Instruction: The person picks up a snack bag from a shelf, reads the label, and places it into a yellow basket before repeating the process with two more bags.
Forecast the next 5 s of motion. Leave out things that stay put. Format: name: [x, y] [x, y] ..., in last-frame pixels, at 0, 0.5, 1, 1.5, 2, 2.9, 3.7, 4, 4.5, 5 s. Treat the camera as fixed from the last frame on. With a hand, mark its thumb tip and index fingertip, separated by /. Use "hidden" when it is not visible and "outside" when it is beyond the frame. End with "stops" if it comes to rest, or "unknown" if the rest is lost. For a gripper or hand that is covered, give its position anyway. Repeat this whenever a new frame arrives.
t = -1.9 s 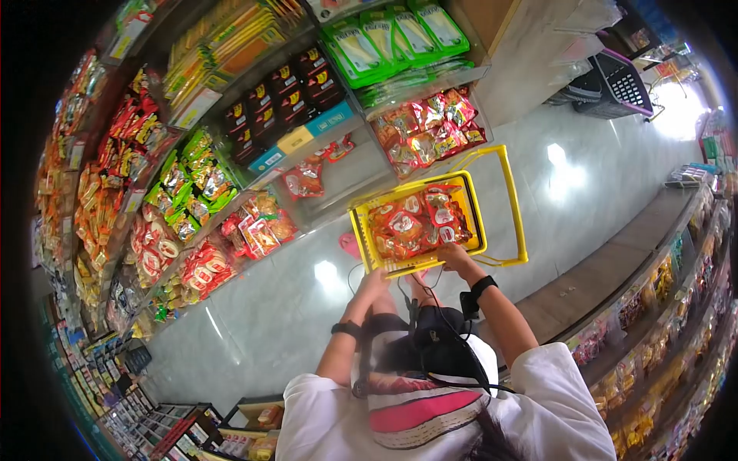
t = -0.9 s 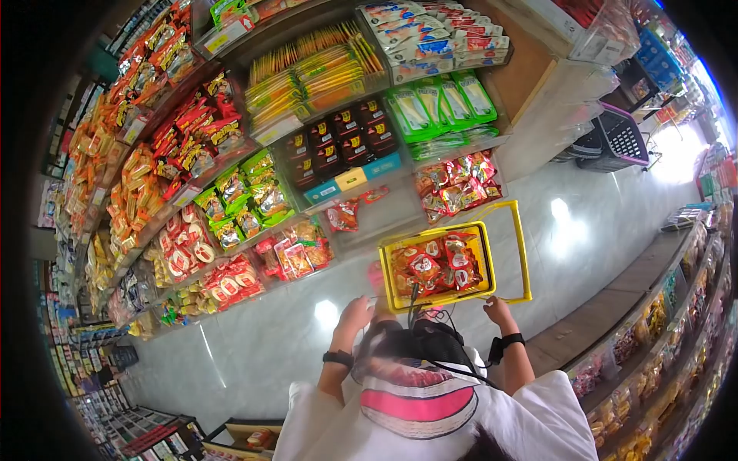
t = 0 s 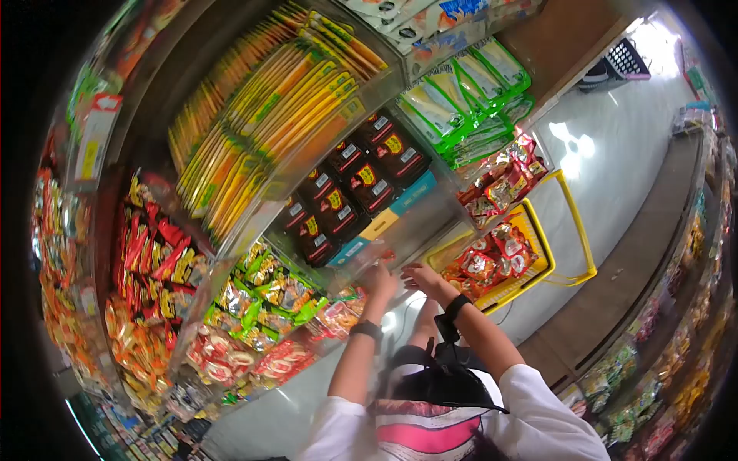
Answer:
red snack bag with white label: hidden hidden hidden hidden [400, 260] [550, 371] outside outside outside outside
left hand: [393, 272]/[380, 257] [388, 258]/[382, 255] [391, 262]/[384, 257] [389, 263]/[382, 255] [398, 273]/[391, 267] [516, 389]/[507, 366] outside outside outside outside
right hand: [403, 274]/[399, 271] [384, 255]/[381, 251] [378, 257]/[375, 254] [380, 253]/[382, 256] [408, 263]/[414, 260] [554, 366]/[560, 352] outside outside outside outside

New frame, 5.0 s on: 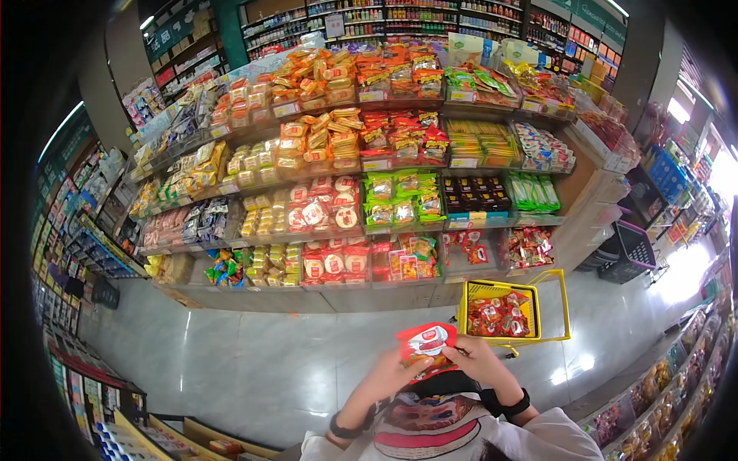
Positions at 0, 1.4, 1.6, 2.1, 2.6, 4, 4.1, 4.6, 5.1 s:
red snack bag with white label: [428, 349] [551, 276] [554, 272] [563, 261] [559, 261] [559, 248] [558, 250] [555, 260] [543, 268]
left hand: [430, 362]/[430, 347] [556, 276]/[545, 276] [555, 274]/[545, 275] [567, 257]/[560, 260] [563, 252]/[553, 260] [568, 263]/[560, 257] [566, 263]/[559, 258] [555, 271]/[549, 268] [551, 286]/[541, 281]
right hand: [444, 351]/[445, 351] [555, 268]/[551, 268] [558, 262]/[555, 263] [567, 266]/[562, 260] [566, 264]/[560, 262] [571, 256]/[569, 259] [570, 258]/[569, 261] [567, 271]/[565, 271] [553, 285]/[551, 282]

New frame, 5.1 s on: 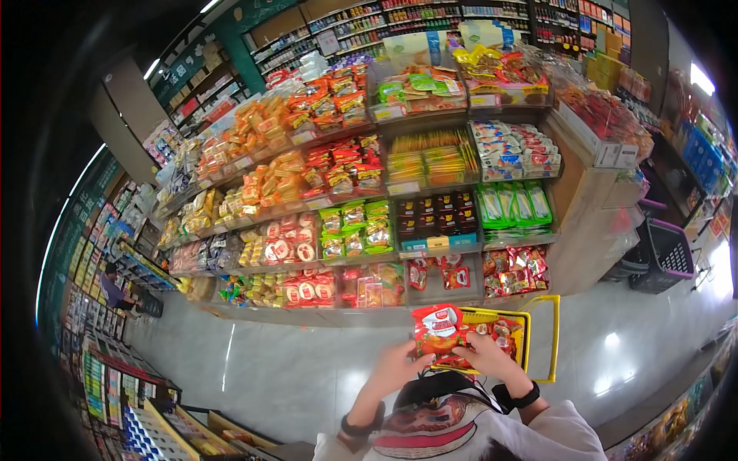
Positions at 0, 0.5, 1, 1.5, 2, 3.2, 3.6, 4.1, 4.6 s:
red snack bag with white label: [439, 330] [421, 349] [445, 364] [456, 332] [465, 325] [470, 342] stops
left hand: [432, 357]/[427, 346] [400, 391]/[401, 375] [411, 421]/[413, 403] [438, 383]/[441, 370] [466, 348]/[466, 342] [465, 357]/[464, 354] [454, 364]/[454, 365] [413, 402]/[410, 400] [383, 406]/[379, 401]
right hand: [456, 351]/[459, 344] [422, 387]/[421, 376] [427, 424]/[430, 410] [451, 389]/[455, 378] [483, 347]/[482, 349] [480, 348]/[481, 352] [479, 353]/[482, 356] [482, 346]/[481, 346] [527, 366]/[527, 367]

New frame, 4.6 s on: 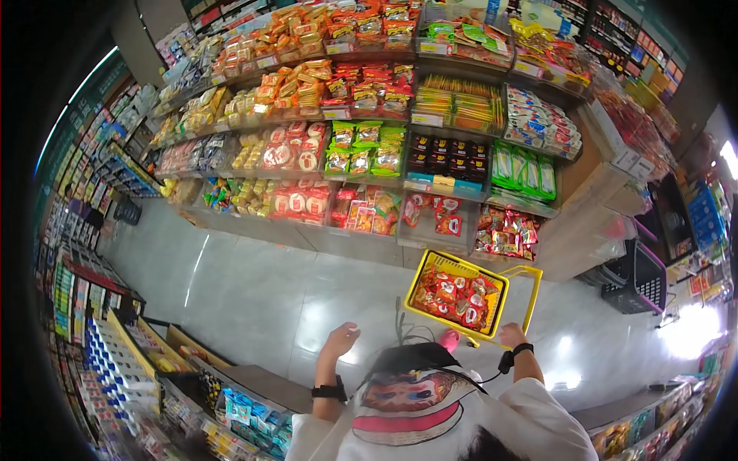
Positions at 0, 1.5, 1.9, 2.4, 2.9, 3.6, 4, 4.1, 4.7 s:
red snack bag with clear window: hidden hidden hidden hidden hidden [421, 220] [458, 227] [464, 228] [447, 260]
left hand: [359, 332]/[354, 326] [397, 255]/[398, 256] [407, 245]/[410, 243] [419, 238]/[410, 228] [412, 222]/[411, 232] [415, 231]/[416, 219] [446, 226]/[443, 220] [451, 225]/[446, 219] [436, 252]/[424, 246]
right hand: [501, 327]/[501, 328] [473, 251]/[468, 248] [445, 229]/[442, 234] [416, 229]/[416, 228] [408, 219]/[408, 220] [428, 219]/[429, 216] [468, 228]/[474, 230] [474, 227]/[481, 230] [460, 265]/[470, 255]

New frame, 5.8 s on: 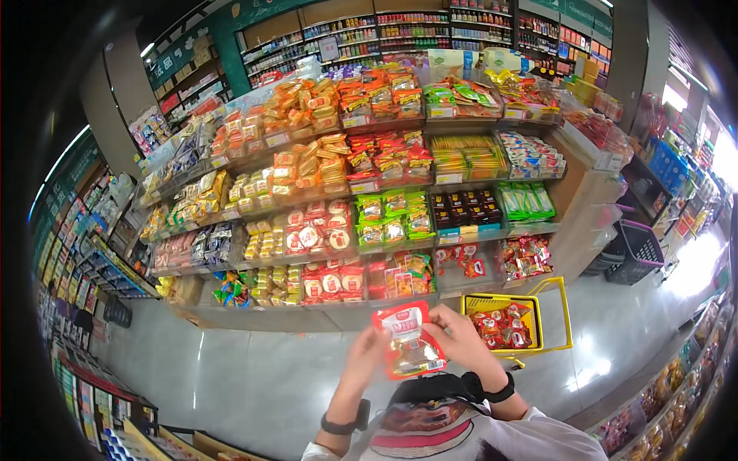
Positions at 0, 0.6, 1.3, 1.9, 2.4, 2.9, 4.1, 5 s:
red snack bag with clear window: [409, 340] [403, 342] [399, 343] [411, 353] [414, 358] [415, 361] [425, 363] [422, 363]
left hand: [387, 331]/[392, 332] [381, 335]/[380, 347] [378, 332]/[377, 343] [397, 352]/[395, 340] [399, 353]/[397, 347] [402, 353]/[399, 350] [417, 355]/[411, 354] [410, 359]/[406, 358]
right hand: [425, 328]/[431, 324] [419, 330]/[423, 324] [419, 328]/[421, 324] [417, 341]/[418, 339] [418, 350]/[421, 344] [417, 355]/[419, 346] [426, 355]/[430, 348] [424, 363]/[427, 352]

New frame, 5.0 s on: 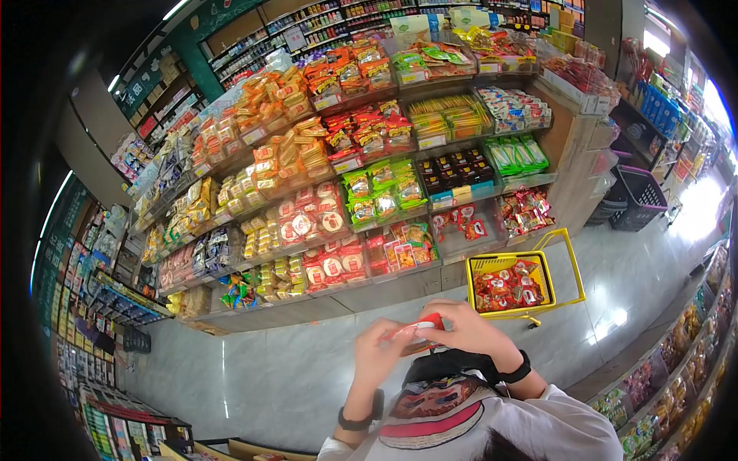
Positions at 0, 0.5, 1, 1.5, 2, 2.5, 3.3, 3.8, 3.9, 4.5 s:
red snack bag with clear window: [421, 335] [426, 340] [427, 332] [457, 312] [515, 237] [532, 208] [551, 203] [556, 199] [556, 199] [537, 215]
left hand: [408, 332]/[405, 331] [416, 339]/[413, 331] [425, 342]/[420, 324] [456, 321]/[449, 307] [507, 254]/[495, 246] [533, 228]/[522, 217] [554, 219]/[542, 213] [557, 216]/[547, 212] [557, 215]/[547, 211] [538, 225]/[528, 223]
right hand: [422, 334]/[425, 323] [427, 335]/[429, 330] [434, 325]/[439, 320] [468, 300]/[472, 296] [527, 227]/[522, 218] [551, 214]/[545, 208] [571, 216]/[564, 206] [575, 209]/[571, 203] [575, 208]/[571, 202] [548, 220]/[548, 218]

